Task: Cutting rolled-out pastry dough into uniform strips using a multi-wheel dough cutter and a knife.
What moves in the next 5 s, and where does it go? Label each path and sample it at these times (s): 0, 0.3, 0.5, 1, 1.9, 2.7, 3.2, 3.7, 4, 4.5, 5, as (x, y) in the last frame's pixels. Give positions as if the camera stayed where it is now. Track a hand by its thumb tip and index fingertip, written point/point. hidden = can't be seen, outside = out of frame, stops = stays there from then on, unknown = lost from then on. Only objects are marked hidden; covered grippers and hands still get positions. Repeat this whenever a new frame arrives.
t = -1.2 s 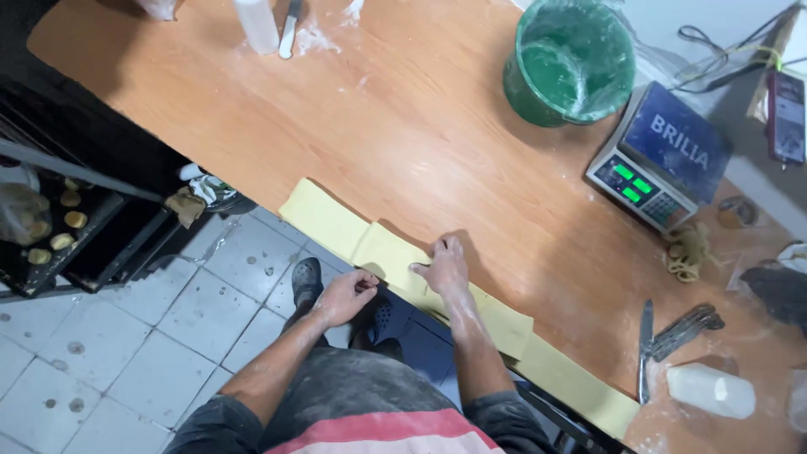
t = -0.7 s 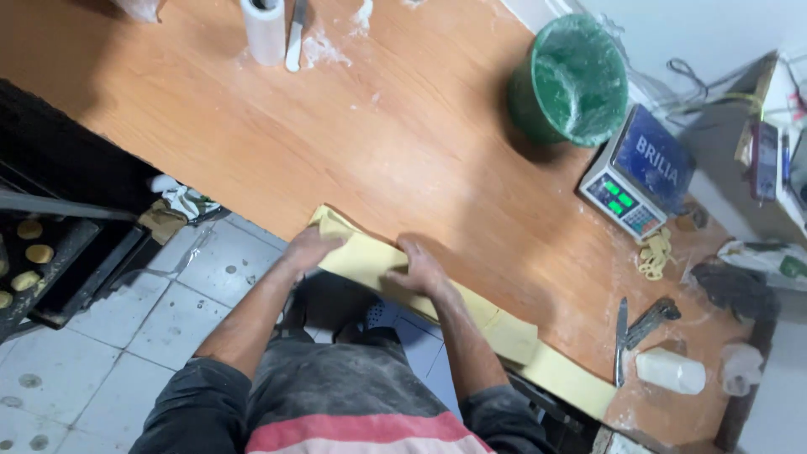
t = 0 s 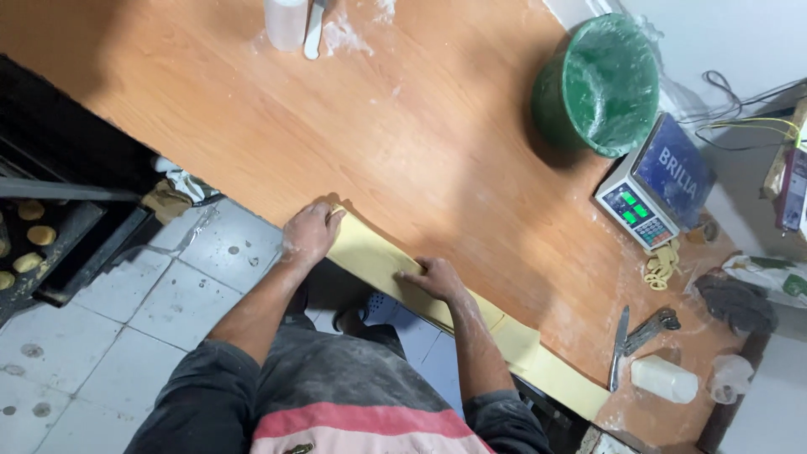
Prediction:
long yellow pastry dough strip: (424, 288) (427, 290) (423, 284) (394, 265) (375, 246) (394, 268) (406, 276) (411, 282) (427, 298) (417, 296) (417, 296)
left hand: (342, 216)/(330, 216) (340, 210)/(331, 200) (376, 237)/(374, 206) (357, 223)/(376, 196) (447, 285)/(453, 259) (462, 302)/(468, 279) (489, 337)/(500, 308) (492, 356)/(509, 323) (509, 371)/(529, 346) (513, 383)/(529, 354) (545, 394)/(550, 361)
right hand: (404, 280)/(411, 274) (404, 278)/(412, 272) (404, 280)/(413, 274) (432, 303)/(445, 292) (490, 323)/(488, 319) (540, 345)/(545, 345) (531, 354)/(536, 350) (533, 352)/(536, 350) (548, 370)/(552, 359) (574, 364)/(581, 359) (562, 372)/(567, 367)

